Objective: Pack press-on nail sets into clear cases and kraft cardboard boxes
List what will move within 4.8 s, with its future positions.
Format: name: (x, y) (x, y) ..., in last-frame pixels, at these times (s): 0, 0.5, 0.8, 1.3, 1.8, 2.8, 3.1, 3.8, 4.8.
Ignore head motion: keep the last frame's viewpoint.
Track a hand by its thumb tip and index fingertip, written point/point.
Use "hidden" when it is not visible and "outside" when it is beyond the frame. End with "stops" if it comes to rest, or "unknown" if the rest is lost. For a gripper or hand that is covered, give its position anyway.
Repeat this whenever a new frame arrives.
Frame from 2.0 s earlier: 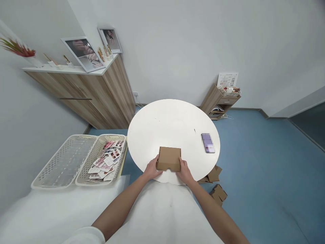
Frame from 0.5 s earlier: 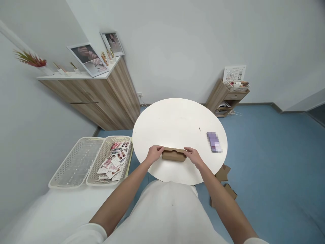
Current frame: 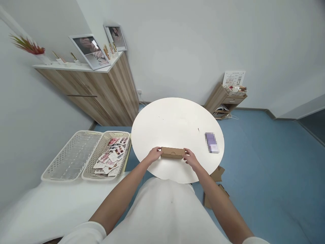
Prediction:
kraft cardboard box: (173, 153) (175, 157) (179, 157) (184, 159) (183, 160) (170, 151) (186, 157) (241, 180) (236, 175)
left hand: (163, 150)/(162, 149) (167, 158)/(164, 153) (172, 166)/(168, 156) (178, 166)/(172, 161) (176, 164)/(170, 160) (162, 155)/(159, 152) (177, 154)/(176, 149) (236, 181)/(231, 173) (223, 174)/(217, 169)
right hand: (183, 155)/(183, 150) (185, 161)/(186, 156) (188, 166)/(190, 159) (194, 168)/(195, 160) (196, 171)/(195, 162) (179, 156)/(180, 151) (195, 165)/(197, 163) (256, 191)/(253, 187) (241, 187)/(240, 181)

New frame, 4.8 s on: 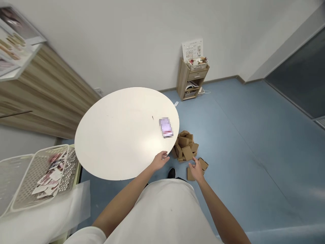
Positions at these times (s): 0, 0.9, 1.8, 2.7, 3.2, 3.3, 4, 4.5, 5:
card of dark red press-on nails: (61, 168) (61, 168) (61, 168) (61, 168) (58, 173) (56, 175) (62, 171) (55, 177) (46, 173)
left hand: (169, 158)/(168, 153) (100, 184)/(103, 177) (63, 192)/(64, 187) (47, 182)/(48, 179) (47, 184)/(46, 180) (45, 185)/(44, 181) (55, 179)/(57, 175) (47, 184)/(45, 180) (33, 178)/(27, 176)
right hand: (190, 163)/(192, 157) (116, 177)/(118, 172) (85, 174)/(86, 172) (56, 176)/(56, 169) (57, 179)/(59, 169) (54, 182)/(57, 171) (63, 175)/(61, 167) (52, 178)/(57, 173) (38, 176)/(48, 172)

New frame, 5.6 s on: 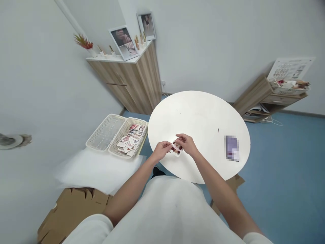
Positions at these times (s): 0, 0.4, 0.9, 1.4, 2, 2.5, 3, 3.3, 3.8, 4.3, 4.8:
card of dark red press-on nails: (177, 148) (181, 145) (177, 143) (178, 150) (175, 145) (172, 145) (161, 147) (158, 147) (158, 144) (157, 136) (157, 134)
left hand: (173, 146)/(173, 147) (178, 146)/(177, 148) (176, 147)/(174, 148) (174, 145)/(175, 146) (171, 146)/(170, 147) (167, 147)/(167, 144) (159, 151)/(159, 144) (155, 150)/(156, 144) (154, 154)/(156, 149) (154, 147)/(155, 140) (154, 145)/(154, 138)
right hand: (177, 141)/(176, 138) (187, 150)/(188, 144) (185, 145)/(185, 143) (181, 143)/(179, 140) (180, 148)/(182, 139) (173, 153)/(175, 141) (163, 152)/(163, 144) (159, 151)/(159, 144) (158, 155)/(159, 148) (156, 146)/(158, 140) (157, 145)/(158, 139)

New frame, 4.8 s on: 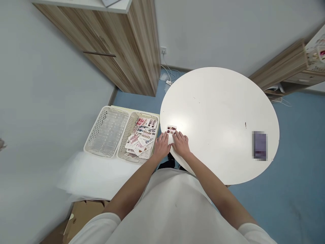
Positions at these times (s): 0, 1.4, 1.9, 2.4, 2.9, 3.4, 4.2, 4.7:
clear hinged plastic case: hidden hidden hidden hidden hidden hidden (118, 132) (116, 147)
left hand: (170, 144)/(169, 135) (174, 177)/(170, 169) (145, 187)/(143, 178) (135, 177)/(133, 169) (123, 145)/(119, 139) (125, 136)/(120, 130) (126, 135)/(118, 129) (112, 152)/(109, 146)
right hand: (173, 143)/(173, 135) (181, 167)/(176, 159) (154, 170)/(151, 161) (142, 158)/(140, 151) (123, 132)/(120, 129) (123, 130)/(123, 127) (119, 127)/(117, 124) (117, 148)/(118, 141)

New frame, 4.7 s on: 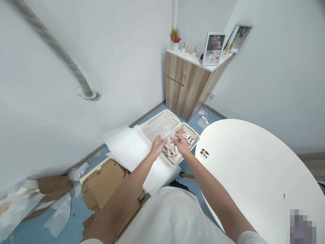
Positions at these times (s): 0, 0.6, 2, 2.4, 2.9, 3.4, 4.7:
clear hinged plastic case: (169, 138) (183, 170) (262, 208) (260, 210) (263, 210) (267, 213) (265, 210)
left hand: (166, 139)/(161, 135) (178, 172)/(177, 165) (260, 204)/(254, 203) (257, 200)/(251, 201) (260, 221)/(259, 195) (263, 223)/(260, 198) (254, 223)/(256, 199)
right hand: (173, 139)/(172, 135) (191, 177)/(189, 169) (271, 221)/(270, 210) (274, 220)/(267, 212) (276, 221)/(270, 213) (271, 231)/(278, 210) (280, 215)/(269, 206)

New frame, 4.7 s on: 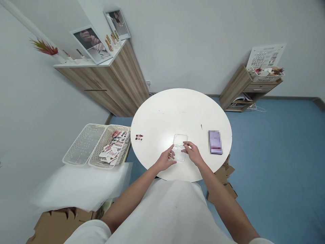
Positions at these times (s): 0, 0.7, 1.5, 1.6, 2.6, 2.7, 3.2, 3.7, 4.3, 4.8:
left hand: (176, 163)/(174, 145) (173, 166)/(172, 151) (172, 164)/(169, 157) (172, 164)/(169, 157) (173, 160)/(171, 154) (174, 160)/(170, 154) (174, 157)/(172, 152) (174, 156)/(172, 151) (171, 157)/(172, 152) (173, 157)/(174, 151)
right hand: (185, 145)/(183, 143) (179, 160)/(180, 154) (181, 166)/(183, 157) (181, 166)/(182, 157) (181, 161)/(183, 154) (182, 161)/(183, 153) (181, 157)/(182, 151) (181, 158)/(182, 151) stops

